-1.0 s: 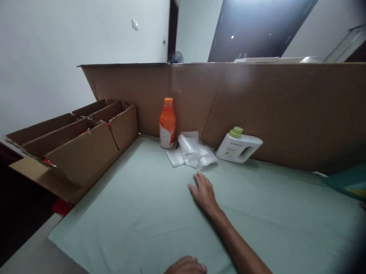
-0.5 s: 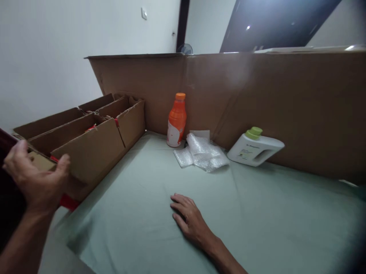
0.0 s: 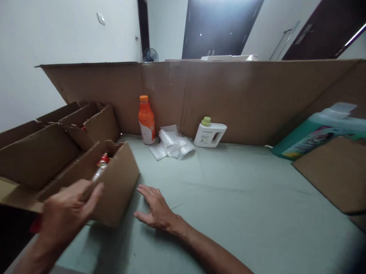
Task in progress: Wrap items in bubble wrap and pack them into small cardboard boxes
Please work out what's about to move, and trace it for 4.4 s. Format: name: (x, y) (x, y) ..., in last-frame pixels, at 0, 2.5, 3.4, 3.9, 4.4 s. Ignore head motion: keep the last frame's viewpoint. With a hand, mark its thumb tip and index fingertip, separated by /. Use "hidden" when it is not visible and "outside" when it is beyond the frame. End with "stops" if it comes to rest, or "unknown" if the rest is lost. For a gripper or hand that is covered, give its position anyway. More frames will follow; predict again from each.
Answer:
small cardboard box with rice cracker packet: (100, 183) (190, 176) (207, 172) stops
bubble wrap strip: (170, 142) (240, 203) (239, 208) (221, 218) (204, 228)
left hand: (103, 186)/(98, 194) (167, 202)/(166, 189) (176, 194)/(177, 181) (161, 170)/(163, 163) (153, 154)/(151, 154)
right hand: (136, 216)/(137, 189) (255, 209)/(252, 209) (228, 199)/(228, 188) unknown

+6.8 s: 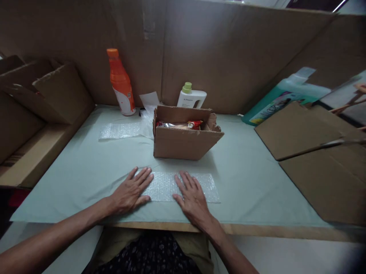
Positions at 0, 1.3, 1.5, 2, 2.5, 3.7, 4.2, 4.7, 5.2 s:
bubble wrap strip: (174, 186) (170, 190) (166, 189) (176, 215) (165, 203) (167, 191) (167, 192) (170, 192) (163, 205)
left hand: (149, 201)/(155, 179) (130, 194)/(135, 180) (126, 187)/(122, 179) (161, 156)/(166, 149) (152, 240)/(163, 214) (154, 203)/(156, 187) (155, 204)/(160, 189) (155, 198)/(149, 183) (166, 210)/(168, 202)
right hand: (174, 194)/(173, 179) (209, 186)/(206, 177) (208, 182)/(208, 175) (189, 264)/(183, 234) (189, 248)/(175, 224) (177, 214)/(175, 203) (174, 208)/(170, 199) (172, 197)/(169, 191) (171, 209)/(169, 208)

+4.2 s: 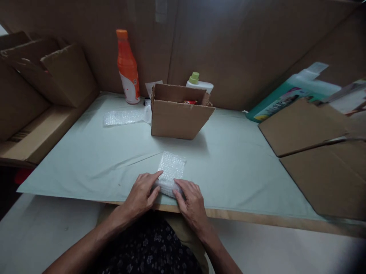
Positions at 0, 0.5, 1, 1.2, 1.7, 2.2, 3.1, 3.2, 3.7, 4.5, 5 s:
small cardboard box with rice cracker packet: (179, 113) (179, 113) (179, 113) (179, 113) (179, 113) (179, 113) (183, 110) (184, 110) (182, 113) (175, 133) (170, 142)
bubble wrap strip: (170, 175) (173, 175) (165, 186) (169, 192) (167, 188) (192, 183) (194, 111) (195, 112) (198, 149) stops
left hand: (157, 186)/(163, 172) (158, 179)/(152, 167) (169, 189)/(170, 184) (168, 187)/(172, 185) (171, 194)/(173, 184) (169, 131)/(172, 107) (164, 123)/(171, 121) (165, 122)/(172, 120) (166, 122)/(159, 110) (155, 147)/(149, 136) (155, 152)/(148, 141)
right hand: (176, 190)/(172, 182) (174, 180)/(171, 175) (173, 190)/(171, 190) (179, 185)/(181, 175) (175, 190)/(175, 184) (199, 177)/(201, 181) (202, 110)/(202, 116) (200, 111)/(201, 117) (202, 125)/(207, 115) (201, 161)/(205, 145) (194, 176)/(208, 136)

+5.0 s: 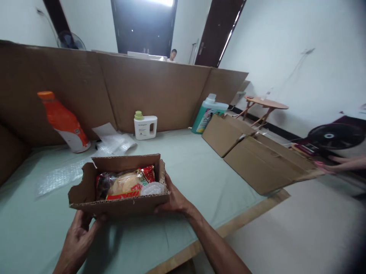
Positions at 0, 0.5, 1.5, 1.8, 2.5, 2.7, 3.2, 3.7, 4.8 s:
small cardboard box with rice cracker packet: (121, 189) (207, 148) (215, 137) (212, 134) stops
small cardboard box with red snack bag: outside outside outside outside outside outside outside outside (137, 202)
left hand: (103, 211)/(97, 194) (126, 204)/(115, 188) (129, 208)/(128, 194) (130, 209)/(130, 191) (3, 196)/(8, 183) outside outside outside (71, 240)/(88, 226)
right hand: (154, 217)/(159, 165) (211, 161)/(229, 148) (209, 145)/(228, 142) (199, 157)/(210, 150) (99, 208)/(87, 204) (102, 209)/(91, 204) (49, 182)/(40, 181) (68, 195)/(60, 191) (155, 203)/(155, 189)

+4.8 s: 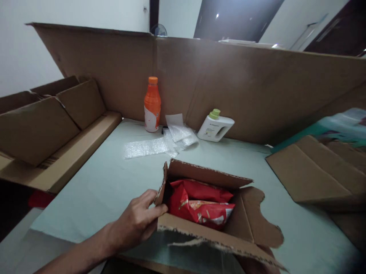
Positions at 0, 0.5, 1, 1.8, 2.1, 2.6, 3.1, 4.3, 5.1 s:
small cardboard box with red snack bag: (212, 213) (217, 161) (212, 168) stops
bubble wrap strip: (150, 147) (150, 147) (155, 148) (186, 236) (227, 254) (195, 218) (190, 215) (183, 212) outside
left hand: (157, 212)/(170, 209) (182, 167)/(189, 157) (136, 150)/(135, 148) (162, 237)/(170, 204) (155, 224)/(156, 221) (159, 201)/(162, 182) (161, 209)/(167, 192) (134, 210)/(135, 195) (182, 191)/(186, 189)
right hand: (218, 222)/(219, 205) (223, 183)/(231, 177) (222, 193)/(226, 187) (200, 251)/(189, 239) outside/(252, 261) (256, 245)/(265, 232) (239, 230)/(232, 218) (244, 228)/(239, 214) outside

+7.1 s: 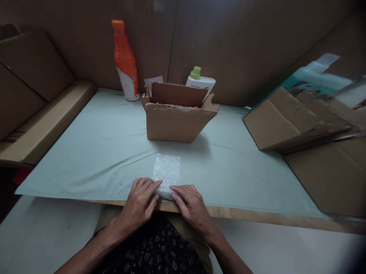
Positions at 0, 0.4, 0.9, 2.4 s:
bubble wrap strip: (166, 177) (164, 168) (160, 184) (162, 117)
left hand: (157, 193)/(164, 183) (154, 178)/(152, 166) (160, 183)/(158, 178) (156, 123)/(164, 120)
right hand: (173, 192)/(168, 187) (171, 182)/(166, 176) (170, 188)/(171, 177) (163, 109)/(162, 110)

